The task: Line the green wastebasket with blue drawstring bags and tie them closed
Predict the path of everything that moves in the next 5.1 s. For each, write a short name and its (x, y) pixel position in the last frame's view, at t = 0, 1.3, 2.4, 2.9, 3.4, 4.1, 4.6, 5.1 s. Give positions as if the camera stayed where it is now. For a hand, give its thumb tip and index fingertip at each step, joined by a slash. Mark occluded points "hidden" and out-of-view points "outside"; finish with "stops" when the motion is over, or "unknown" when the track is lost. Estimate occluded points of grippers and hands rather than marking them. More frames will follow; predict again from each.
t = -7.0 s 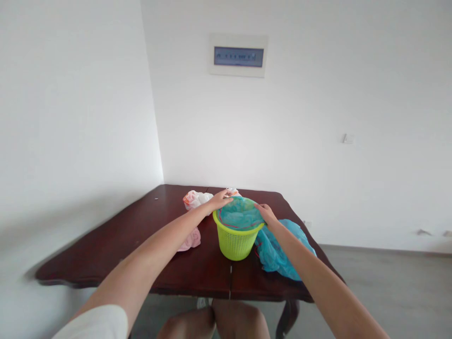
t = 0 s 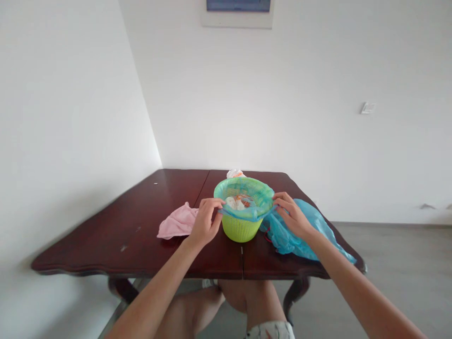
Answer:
blue drawstring bag: (244, 200) (249, 183) (246, 221) (243, 222) (249, 197) (251, 220) (240, 222) (256, 219)
left hand: (220, 210)/(222, 209) (218, 164)/(213, 165) (210, 218)/(214, 232) (226, 236)/(220, 242) (189, 161)/(194, 171) (273, 168)/(265, 187) (255, 164)/(260, 191) (265, 184)/(262, 195)
right hand: (276, 206)/(273, 209) (286, 164)/(278, 158) (265, 212)/(262, 205) (266, 207)/(263, 209) (304, 162)/(300, 173) (271, 172)/(260, 177) (264, 180)/(277, 200) (266, 202)/(262, 199)

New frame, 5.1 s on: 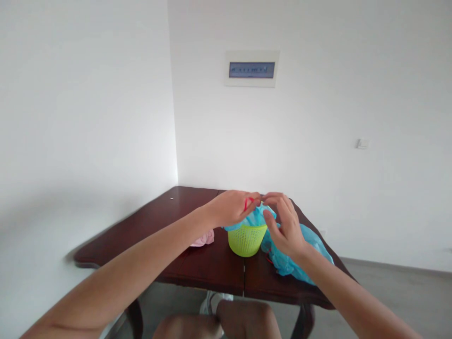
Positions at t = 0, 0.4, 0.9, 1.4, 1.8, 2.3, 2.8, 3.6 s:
blue drawstring bag: (253, 218) (258, 223) (247, 219) (250, 210) (261, 183) (234, 164) (213, 204) (217, 200)
left hand: (261, 199)/(260, 208) (263, 219)/(275, 215) (242, 230)/(237, 219) (241, 222)/(249, 208) (223, 226)/(224, 212) (219, 235)/(222, 233) (221, 238)/(224, 242) (223, 241)/(225, 245)
right hand: (261, 211)/(260, 210) (256, 198)/(250, 202) (271, 193)/(276, 203) (249, 206)/(245, 207) (260, 186)/(264, 165) (237, 165)/(238, 146) (216, 187)/(221, 190) (282, 236)/(284, 231)

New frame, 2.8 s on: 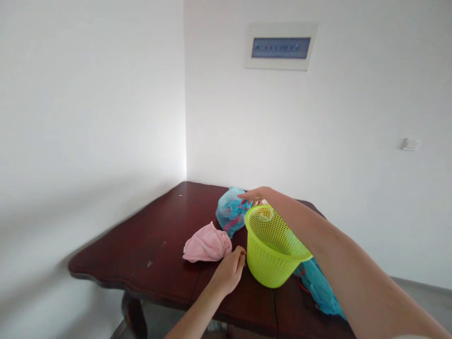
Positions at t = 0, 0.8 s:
blue drawstring bag: (319, 287) (350, 292)
right hand: (235, 189)/(241, 192) (313, 252)/(312, 245)

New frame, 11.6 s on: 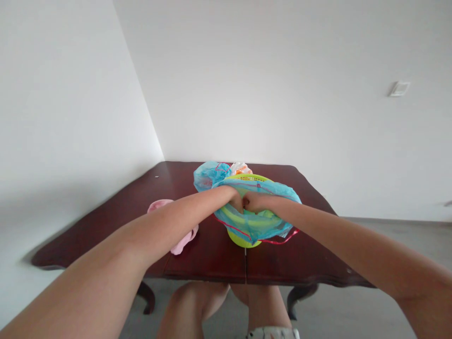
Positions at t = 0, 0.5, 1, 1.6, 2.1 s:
blue drawstring bag: (256, 213) (250, 208) (244, 202) (242, 195) (242, 195)

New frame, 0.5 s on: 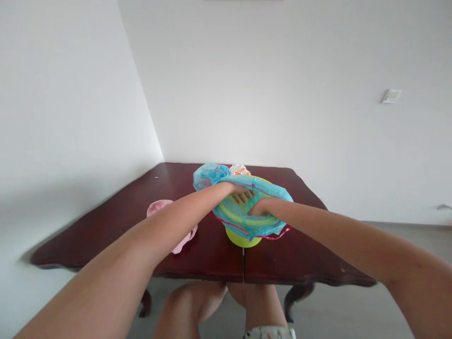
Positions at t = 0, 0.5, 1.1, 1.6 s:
blue drawstring bag: (249, 209) (243, 203) (241, 196) (241, 196)

